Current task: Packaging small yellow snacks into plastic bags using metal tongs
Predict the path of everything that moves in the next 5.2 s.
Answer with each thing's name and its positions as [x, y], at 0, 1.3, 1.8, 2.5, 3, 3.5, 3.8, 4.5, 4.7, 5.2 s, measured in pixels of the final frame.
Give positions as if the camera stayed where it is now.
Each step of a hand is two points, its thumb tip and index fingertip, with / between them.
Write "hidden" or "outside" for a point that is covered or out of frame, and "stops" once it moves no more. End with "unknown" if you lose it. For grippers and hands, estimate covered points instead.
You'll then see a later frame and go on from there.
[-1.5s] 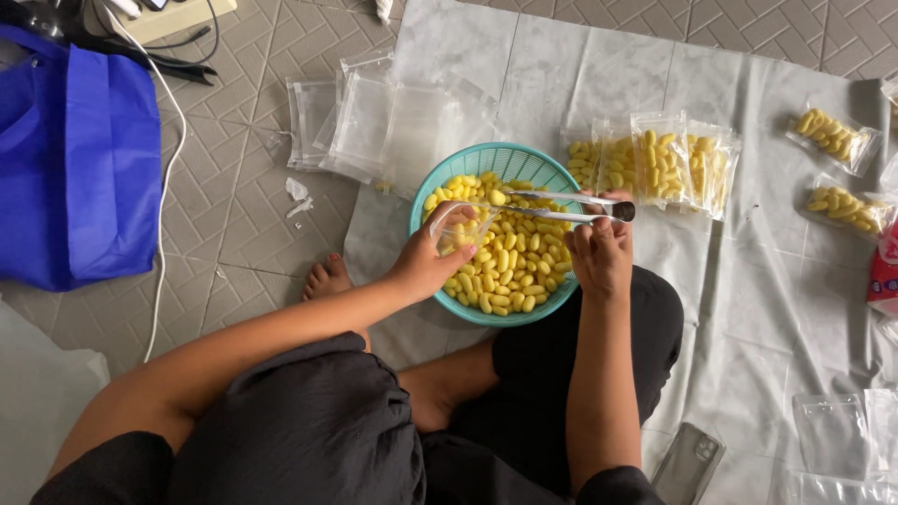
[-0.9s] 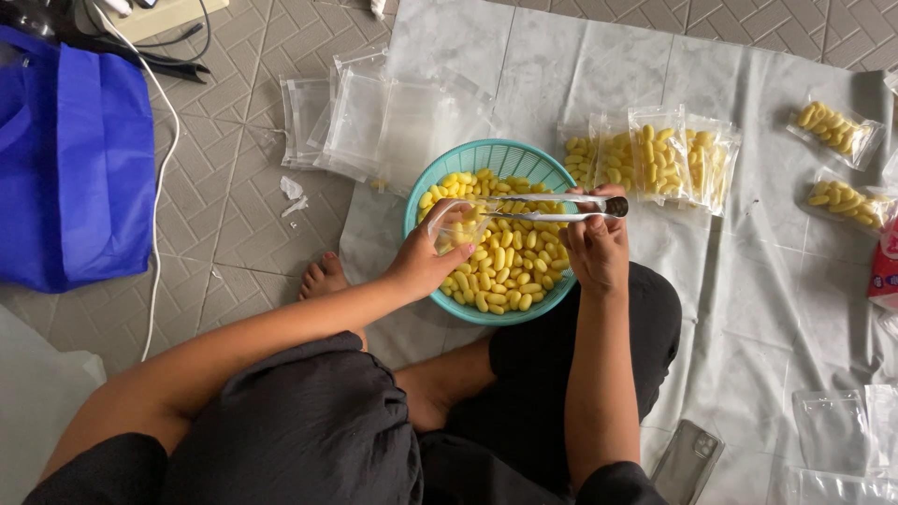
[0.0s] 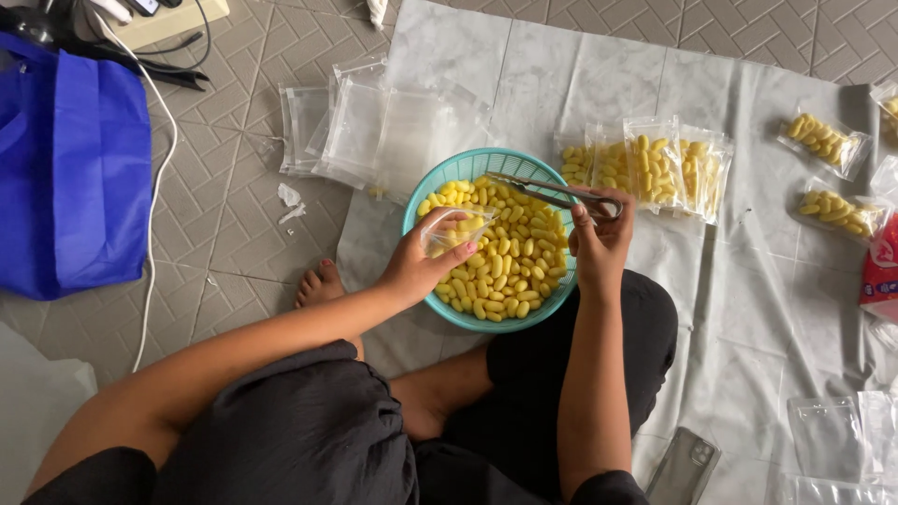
metal tongs: [554, 194] [547, 202] [541, 205] [548, 215] [541, 218] [548, 211] [545, 216] stops
clear plastic zip bag: [455, 234] [461, 247] [458, 246] [457, 248] [459, 247] [451, 252] [449, 259] [455, 276] [465, 276] [465, 281]
left hand: [476, 244]/[465, 217] [476, 243]/[475, 231] [475, 240]/[470, 215] [469, 249]/[459, 219] [478, 254]/[471, 216] [464, 233]/[465, 227] [469, 228]/[467, 207] [471, 250]/[469, 238] [464, 246]/[465, 236] [467, 247]/[468, 245]
right hand: [580, 201]/[600, 197] [548, 212]/[574, 198] [547, 212]/[568, 198] [588, 219]/[587, 200] [580, 220]/[580, 202] [552, 216]/[577, 208] [558, 234]/[588, 214] [479, 246]/[480, 243] [490, 242]/[492, 240] [475, 253]/[478, 253]

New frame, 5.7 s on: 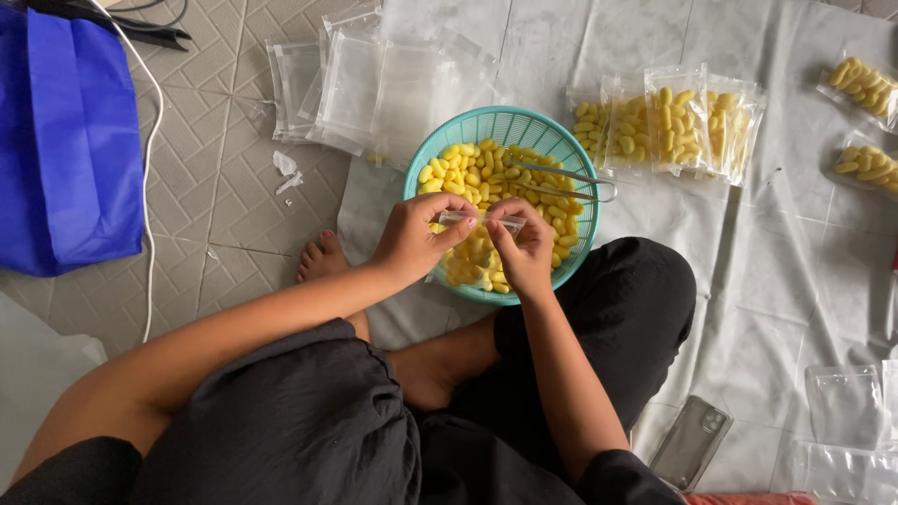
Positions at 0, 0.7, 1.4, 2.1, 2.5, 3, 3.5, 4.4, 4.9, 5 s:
clear plastic zip bag: [469, 252] [466, 257] [467, 260] [477, 256] [477, 263] [473, 259] [477, 191] [720, 119] stops
left hand: [475, 218]/[474, 215] [476, 220]/[473, 218] [472, 217]/[470, 214] [459, 213]/[460, 213] [462, 212]/[462, 213] [471, 219]/[473, 209] [425, 169]/[425, 157] [366, 147]/[369, 135] [373, 129]/[372, 125] [370, 120]/[368, 117]
right hand: [487, 219]/[489, 219] [483, 222]/[487, 226] [487, 222]/[490, 222] [514, 207]/[511, 211] [507, 212]/[507, 215] [499, 218]/[502, 224] [512, 216]/[522, 194] [746, 161]/[754, 166] stops

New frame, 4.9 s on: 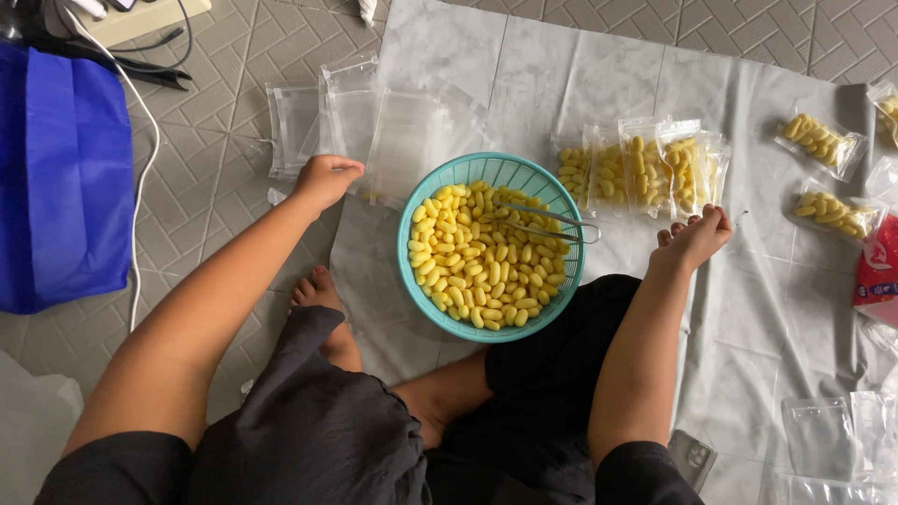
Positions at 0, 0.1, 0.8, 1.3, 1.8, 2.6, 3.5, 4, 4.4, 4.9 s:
clear plastic zip bag: [349, 121] [352, 120] [348, 118] [350, 118] [351, 104] [450, 244] [413, 222] [446, 244] [446, 245] [402, 237]
left hand: [364, 169]/[362, 165] [361, 160]/[358, 157] [368, 155]/[361, 150] [371, 162]/[370, 156] [343, 139]/[346, 130] [465, 204]/[468, 184] [457, 276]/[440, 220] [476, 291]/[477, 270] [459, 275]/[463, 267] [402, 218]/[428, 216]
right hand: [710, 208]/[716, 212] [710, 209]/[717, 211] [704, 208]/[711, 208] [699, 205]/[705, 207] [699, 210]/[704, 208] [452, 250]/[452, 216] [472, 251]/[460, 262] [471, 285]/[432, 247] [452, 259]/[417, 276] [443, 270]/[438, 234]

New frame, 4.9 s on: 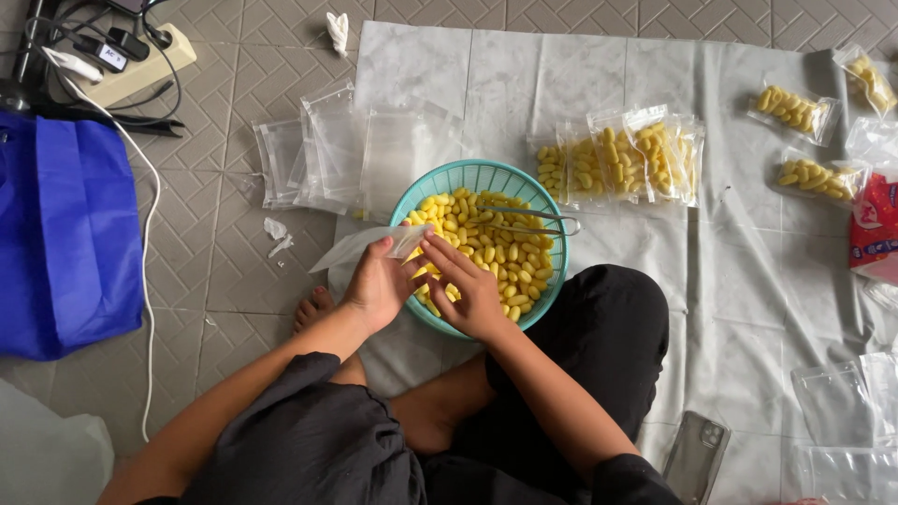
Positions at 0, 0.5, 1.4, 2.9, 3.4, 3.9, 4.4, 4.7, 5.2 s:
clear plastic zip bag: [372, 247] [376, 248] [406, 248] [461, 239] [461, 237] [465, 236] stops
left hand: [389, 232]/[415, 228] [418, 255]/[423, 227] [389, 229]/[396, 221] [408, 237]/[409, 236] [405, 237]/[409, 232] [410, 243]/[408, 243] [408, 239]/[413, 243] [409, 238]/[412, 243] [403, 236]/[405, 238]
right hand: [432, 277]/[422, 243] [440, 281]/[431, 250] [426, 296]/[420, 239] [497, 250]/[475, 222] [499, 247]/[477, 221] [504, 247]/[483, 219] stops

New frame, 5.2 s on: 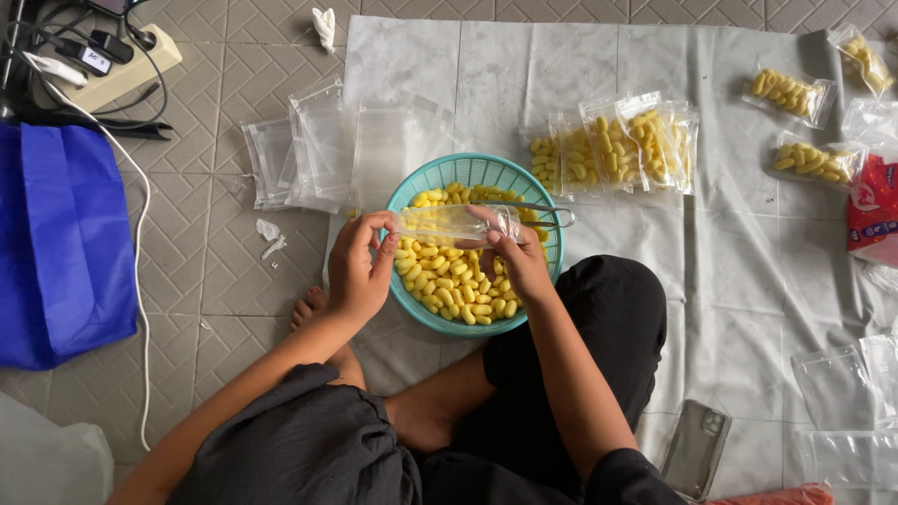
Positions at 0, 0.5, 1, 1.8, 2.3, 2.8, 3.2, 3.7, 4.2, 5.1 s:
metal tongs: [526, 215] [526, 215] [526, 215] [526, 215] [526, 215] [526, 215] [526, 215] [517, 211] [508, 212] [531, 205]
clear plastic zip bag: [456, 226] [456, 224] [457, 223] [459, 233] [455, 241] [475, 188] [378, 239] [362, 243] [365, 241] [403, 223]
left hand: [390, 231]/[391, 233] [392, 229]/[395, 228] [392, 229]/[398, 222] [407, 237]/[400, 220] [400, 244]/[372, 221] [388, 244]/[399, 233] [388, 228]/[413, 234] [362, 223]/[395, 235] [365, 220]/[400, 233] [394, 200]/[434, 217]
right hand: [492, 239]/[474, 208] [487, 239]/[470, 209] [490, 235]/[473, 206] [494, 239]/[477, 213] [488, 243]/[471, 221] [498, 238]/[495, 184] [415, 301]/[407, 272] [509, 229]/[507, 194] [519, 221]/[520, 189] [537, 204]/[552, 185]

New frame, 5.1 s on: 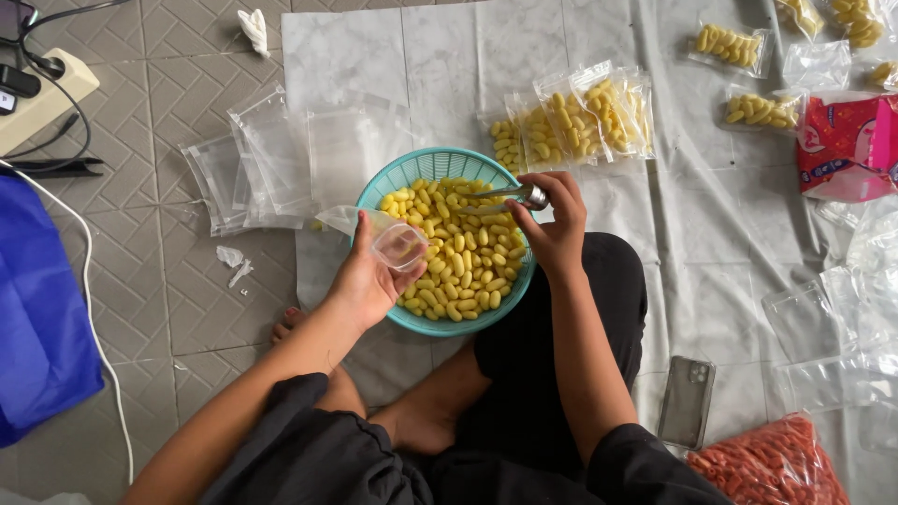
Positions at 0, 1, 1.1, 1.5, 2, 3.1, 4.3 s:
metal tongs: [501, 199] [496, 195] [500, 201] [487, 210] [480, 205] [428, 241] [398, 253]
clear plastic zip bag: [373, 236] [365, 249] [361, 248] [362, 248] [365, 249] [371, 244] [355, 228]
left hand: [360, 214]/[404, 223] [358, 232]/[391, 235] [349, 230]/[391, 233] [347, 231]/[393, 236] [357, 230]/[392, 238] [410, 249]/[380, 208] [349, 226]/[351, 231]
right hand: [506, 198]/[519, 178] [512, 204]/[534, 187] [514, 212]/[533, 193] [497, 228]/[506, 195] [479, 219]/[493, 198] [445, 260]/[449, 231] [420, 273]/[435, 257]

